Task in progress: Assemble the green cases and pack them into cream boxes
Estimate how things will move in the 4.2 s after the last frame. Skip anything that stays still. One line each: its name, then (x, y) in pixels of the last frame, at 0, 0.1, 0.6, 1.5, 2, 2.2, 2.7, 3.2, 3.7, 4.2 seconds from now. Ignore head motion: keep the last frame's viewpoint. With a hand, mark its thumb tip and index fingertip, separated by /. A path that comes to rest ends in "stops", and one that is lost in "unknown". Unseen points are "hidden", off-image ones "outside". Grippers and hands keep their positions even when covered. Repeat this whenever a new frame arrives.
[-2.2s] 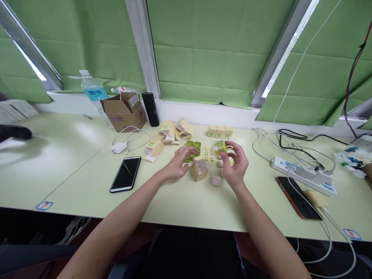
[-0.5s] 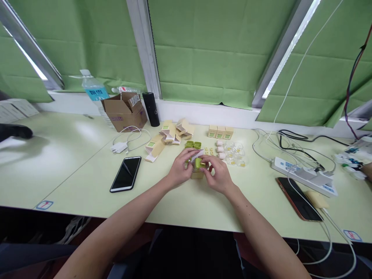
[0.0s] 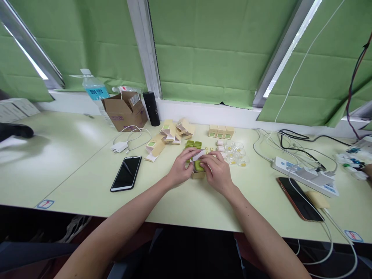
left hand: (192, 162)/(203, 152) (193, 162)/(204, 152) (194, 160)/(203, 152) (196, 164)/(195, 156) (196, 163)/(196, 161) (193, 163)/(196, 162) (194, 166)/(195, 167) (193, 168)/(193, 172) (195, 170)/(194, 175) (193, 162)/(192, 168)
right hand: (204, 163)/(199, 165) (202, 164)/(198, 166) (208, 159)/(203, 158) (203, 163)/(205, 157) (206, 166)/(204, 162) (208, 166)/(204, 164) (207, 167)/(205, 169) (208, 170)/(206, 173) (207, 170)/(206, 175) (207, 171)/(206, 176)

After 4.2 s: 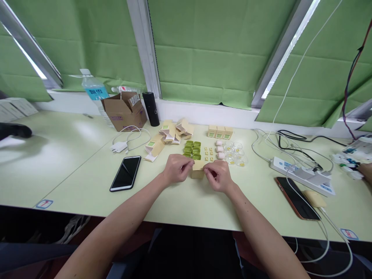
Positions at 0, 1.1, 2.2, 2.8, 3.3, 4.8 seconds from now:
small cream box: (198, 169) (196, 170) (205, 131) stops
left hand: (192, 162)/(191, 168) (189, 155)/(182, 168) (185, 155)/(182, 166) (188, 158)/(184, 168) (187, 157)/(183, 168) (190, 162)/(185, 152)
right hand: (206, 171)/(205, 176) (210, 163)/(208, 165) (208, 133)/(205, 129) (205, 140)/(200, 137) (207, 139)/(202, 135) (228, 153)/(225, 153)

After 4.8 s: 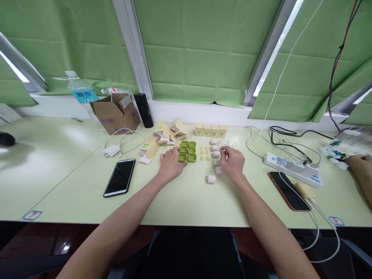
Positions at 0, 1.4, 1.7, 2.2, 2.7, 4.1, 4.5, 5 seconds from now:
green case base: (182, 158) (188, 152) (190, 154) (190, 154) (191, 156) (195, 160) (192, 156) (196, 156)
small yellow clip: (207, 158) (208, 157) (207, 155) (206, 149) (201, 153) hidden hidden (190, 156)
left hand: (185, 162)/(180, 152) (190, 158)/(186, 147) (190, 159)/(189, 148) (189, 160)/(191, 148) (191, 161)/(194, 150) (196, 166)/(198, 155) (193, 161)/(194, 150) (189, 156)/(190, 157)
right hand: (223, 151)/(220, 152) (212, 157)/(210, 158) (213, 158)/(209, 160) (209, 149)/(209, 148) (202, 155)/(201, 152) (200, 159)/(195, 163) (199, 161)/(196, 150) (197, 160)/(198, 151)

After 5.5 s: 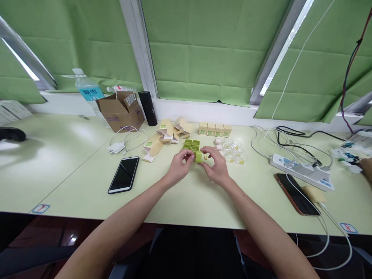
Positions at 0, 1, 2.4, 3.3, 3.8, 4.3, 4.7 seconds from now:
green case base: (199, 157) (197, 157) (195, 154) (192, 151) (195, 153) (195, 156) (196, 157)
left hand: (196, 155)/(194, 158) (199, 163)/(198, 151) (197, 159)/(195, 148) (196, 158)/(191, 147) (196, 160)/(194, 148) (198, 162)/(198, 149) (199, 163)/(200, 151)
right hand: (200, 161)/(200, 152) (201, 160)/(197, 156) (206, 158)/(205, 148) (207, 160)/(207, 158) (202, 152)/(203, 150) (199, 155)/(202, 154) (198, 156)/(201, 155)

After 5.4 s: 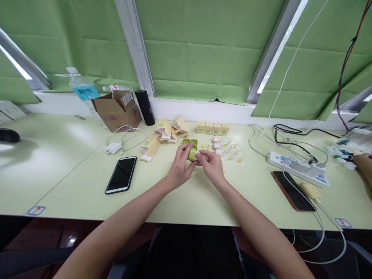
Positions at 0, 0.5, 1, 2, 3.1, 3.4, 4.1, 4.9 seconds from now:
green case base: (192, 154) (191, 154) (191, 155) (184, 149) (182, 147) (184, 147) (184, 145) (192, 151)
pale pink cylinder: (198, 156) (196, 156) (195, 156) (187, 153) (184, 148) (187, 149) (188, 146) (197, 153)
clear plastic cover with yellow sticker: (238, 158) (238, 158) (238, 158) (238, 158) (243, 160) (243, 160) (219, 137) (204, 154)
left hand: (195, 161)/(194, 144) (194, 161)/(193, 141) (191, 160)/(193, 145) (191, 156)/(188, 144) (182, 155)/(185, 142) (186, 152)/(187, 143) (188, 152)/(185, 141) (194, 158)/(194, 144)
right hand: (196, 153)/(194, 154) (195, 156)/(194, 152) (194, 156)/(194, 153) (196, 155)/(193, 153) (232, 149)/(229, 147) (244, 160)/(240, 156) (220, 139)/(226, 136) (202, 152)/(203, 149)

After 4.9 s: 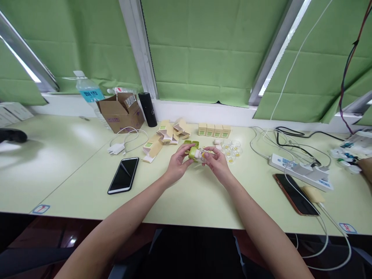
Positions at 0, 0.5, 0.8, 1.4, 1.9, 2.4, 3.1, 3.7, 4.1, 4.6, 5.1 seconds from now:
green case base: (194, 153) (195, 155) (195, 155) (202, 150) (195, 156) (197, 154) (198, 150) (197, 149) (207, 146) (196, 154) (193, 167)
small yellow clip: hidden hidden (191, 154) (203, 146) (191, 154) (194, 151) (197, 144) (196, 144) (195, 151) (194, 158) (193, 165)
pale pink cylinder: (198, 154) (200, 157) hidden hidden hidden hidden (198, 153) (197, 153) (213, 148) (197, 157) hidden
clear plastic cover with yellow sticker: (205, 156) (203, 158) (202, 158) (202, 157) (200, 159) (200, 158) (198, 154) (197, 154) (214, 148) (199, 157) (193, 172)
left hand: (196, 159)/(195, 146) (196, 161)/(197, 147) (197, 162)/(197, 147) (195, 157)/(192, 146) (192, 152)/(191, 152) (192, 154)/(192, 149) (194, 158)/(195, 147) (195, 158)/(193, 144) (193, 156)/(193, 145) (188, 152)/(189, 145) (187, 152)/(188, 146)
right hand: (204, 154)/(204, 151) (203, 155)/(203, 152) (203, 154)/(202, 151) (206, 154)/(207, 147) (196, 163)/(202, 149) (198, 159)/(203, 148) (199, 159)/(201, 147) (203, 157)/(201, 148) (216, 147)/(204, 150) (198, 163)/(203, 153) (197, 175)/(191, 164)

